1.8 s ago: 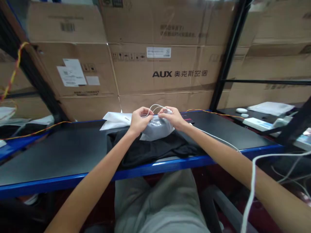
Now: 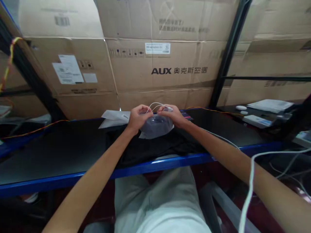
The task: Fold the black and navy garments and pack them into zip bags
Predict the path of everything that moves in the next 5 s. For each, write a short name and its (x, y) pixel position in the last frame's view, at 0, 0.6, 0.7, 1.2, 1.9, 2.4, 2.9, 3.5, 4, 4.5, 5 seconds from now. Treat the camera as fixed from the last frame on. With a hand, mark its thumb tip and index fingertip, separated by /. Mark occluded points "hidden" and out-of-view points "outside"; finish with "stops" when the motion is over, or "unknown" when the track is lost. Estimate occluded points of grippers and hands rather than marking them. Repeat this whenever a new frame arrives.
left hand: (154, 113)/(151, 111) (154, 114)/(151, 111) (154, 114)/(151, 111) (154, 114)/(151, 111) (150, 107)/(149, 110) (150, 106)/(151, 111) (150, 110)/(151, 112) (153, 111)/(151, 112) (154, 110)/(154, 110) (155, 113)/(157, 113) (155, 114)/(157, 114)
right hand: (158, 114)/(160, 112) (158, 113)/(160, 112) (158, 113)/(159, 112) (158, 114)/(159, 112) (162, 104)/(162, 106) (163, 103)/(163, 107) (163, 104)/(162, 108) (161, 105)/(160, 102) (160, 107)/(159, 107) (156, 114)/(155, 114) (155, 114)/(156, 114)

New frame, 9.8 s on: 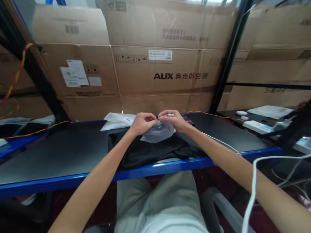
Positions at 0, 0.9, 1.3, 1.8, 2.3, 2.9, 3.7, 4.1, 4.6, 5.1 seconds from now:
frosted zip bag with dark garment inside: (158, 131) (158, 129) (161, 121) (150, 116) (144, 106) (154, 117) stops
black garment: (155, 149) (155, 149) (155, 149) (155, 149) (155, 149) (155, 149) (154, 141) (156, 138) (157, 138) (160, 142)
left hand: (157, 121)/(157, 122) (156, 118)/(154, 115) (152, 115)/(148, 114) (145, 108)/(143, 107) (148, 109)/(146, 109) (159, 137)/(159, 132) (144, 129)/(143, 128) (144, 123)/(143, 123) (144, 125)/(142, 121) (145, 162)/(145, 153)
right hand: (160, 119)/(159, 117) (163, 120)/(160, 116) (166, 109)/(168, 112) (158, 122)/(157, 121) (158, 121)/(161, 110) (160, 114)/(161, 111) (165, 128)/(165, 127) (168, 126)/(164, 121) (169, 124)/(167, 120) (176, 160)/(173, 152)

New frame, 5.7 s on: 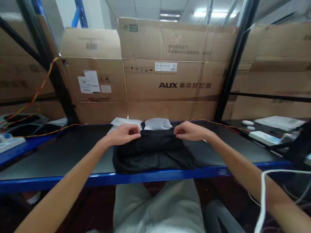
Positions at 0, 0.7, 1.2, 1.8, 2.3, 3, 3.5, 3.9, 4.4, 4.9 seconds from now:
black garment: (156, 140) (146, 140) (159, 141) (148, 139) (158, 137) (159, 129) (164, 129) (160, 134) (157, 137) (159, 137)
empty frosted zip bag: (126, 122) (126, 122) (126, 122) (126, 122) (126, 122) (126, 122) (126, 122) (126, 122) (128, 124) (133, 113)
left hand: (140, 137)/(138, 138) (132, 136)/(127, 136) (162, 148)/(161, 137) (137, 141)/(139, 130) (152, 141)/(150, 131) (150, 129)/(150, 120) (154, 129)/(159, 125) (151, 133)/(160, 129) (137, 128)/(142, 122) (127, 109)/(129, 110)
right hand: (178, 137)/(176, 139) (160, 142)/(157, 137) (163, 141)/(160, 137) (158, 145)/(152, 142) (167, 134)/(163, 133) (164, 135)/(162, 134) (167, 118)/(161, 121) (161, 134)/(159, 130) (161, 141)/(159, 131) (161, 140)/(159, 132)

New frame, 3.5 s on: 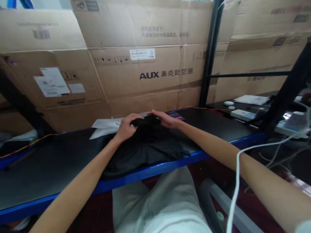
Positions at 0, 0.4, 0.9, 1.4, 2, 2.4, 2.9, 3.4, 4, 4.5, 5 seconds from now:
black garment: (146, 124) (144, 130) (142, 133) (143, 134) (141, 138) stops
empty frosted zip bag: (108, 124) (108, 124) (109, 124) (112, 111) (142, 117) (141, 115) (141, 113) (134, 109) (135, 121) (135, 119) (136, 118)
left hand: (139, 125)/(144, 120) (137, 130)/(146, 124) (121, 127)/(128, 119) (106, 108)/(109, 108) (141, 125)/(141, 122) (136, 124)/(137, 118) (128, 115)/(127, 115) (140, 121)/(136, 113) (130, 119)/(131, 119) (126, 119)/(133, 117) (132, 125)/(133, 115)
right hand: (152, 111)/(146, 115) (148, 129)/(146, 125) (149, 136)/(147, 126) (148, 135)/(147, 127) (150, 111)/(151, 110) (153, 109)/(153, 108) (151, 111)/(152, 110) (146, 121)/(141, 115) (145, 127)/(142, 123) (148, 131)/(145, 124) (149, 137)/(147, 129)

